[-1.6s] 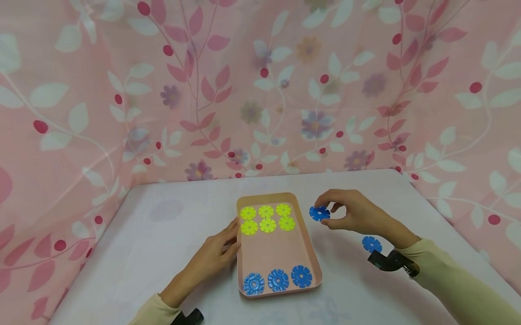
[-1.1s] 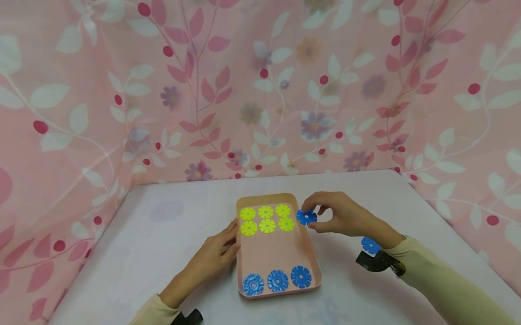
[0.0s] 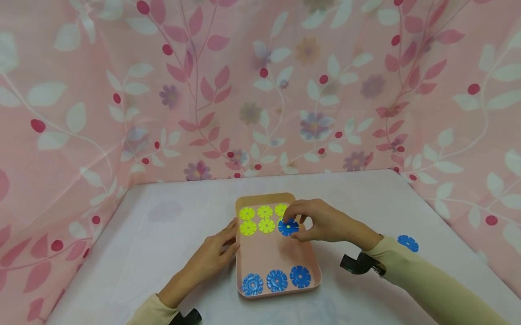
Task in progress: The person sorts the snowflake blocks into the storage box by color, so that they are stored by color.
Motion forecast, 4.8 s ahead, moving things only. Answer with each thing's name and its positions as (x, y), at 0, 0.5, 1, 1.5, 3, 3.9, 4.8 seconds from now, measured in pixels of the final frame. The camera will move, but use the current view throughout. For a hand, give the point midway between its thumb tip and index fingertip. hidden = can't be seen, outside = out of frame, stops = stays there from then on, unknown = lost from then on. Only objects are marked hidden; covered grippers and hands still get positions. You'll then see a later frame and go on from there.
blue snowflake block: (288, 227) (285, 227) (279, 234) (270, 243) (250, 263) stops
right hand: (285, 234) (283, 235) (276, 237) (267, 247) (247, 267) (249, 256) (292, 215)

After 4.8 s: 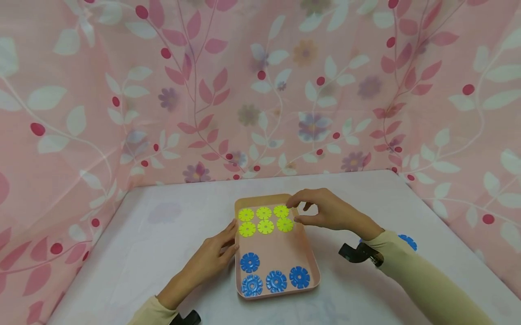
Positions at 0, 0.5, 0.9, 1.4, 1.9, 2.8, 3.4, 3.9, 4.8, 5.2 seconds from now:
blue snowflake block: (369, 244) (369, 244) (369, 244) (369, 244) (369, 244) (369, 244) (368, 244) (369, 244) (364, 226) (358, 221)
right hand: (290, 215) (315, 206) (333, 205) (349, 208) (360, 215) (368, 232) (367, 245) (365, 244) (362, 231) (356, 225)

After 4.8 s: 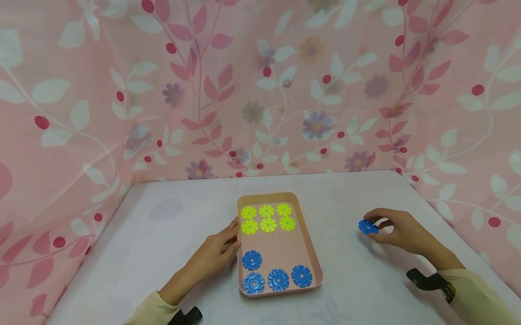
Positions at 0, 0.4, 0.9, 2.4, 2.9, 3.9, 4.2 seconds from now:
blue snowflake block: (368, 227) (362, 221) (354, 215) (318, 211) (306, 215) (285, 229) (282, 236)
right hand: (366, 231) (360, 226) (352, 219) (315, 213) (302, 216) (281, 232) (278, 238)

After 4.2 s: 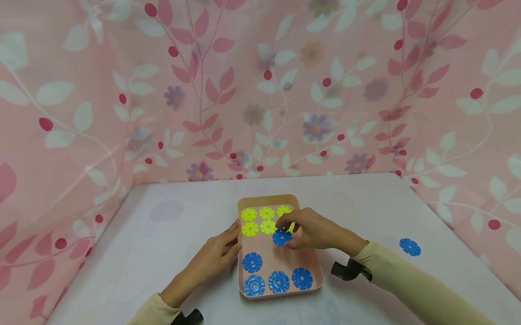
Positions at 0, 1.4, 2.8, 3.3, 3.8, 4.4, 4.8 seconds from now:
blue snowflake block: (282, 237) (274, 254) stops
right hand: (278, 240) (269, 258) (351, 219) (371, 226) (394, 240) (408, 250) (407, 252)

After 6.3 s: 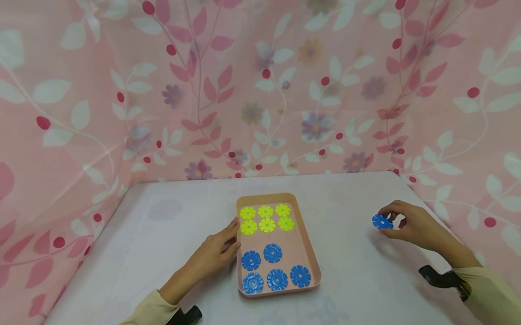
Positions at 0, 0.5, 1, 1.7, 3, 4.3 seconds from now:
blue snowflake block: (383, 222) (375, 219) (368, 217) (356, 214) (336, 214) (304, 227)
right hand: (379, 226) (371, 223) (365, 221) (352, 219) (332, 219) (301, 232)

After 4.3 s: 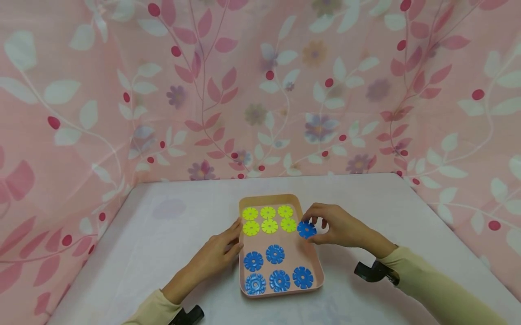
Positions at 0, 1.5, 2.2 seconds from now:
blue snowflake block: (307, 229) (295, 245) (294, 248)
right hand: (303, 234) (291, 251) (291, 253)

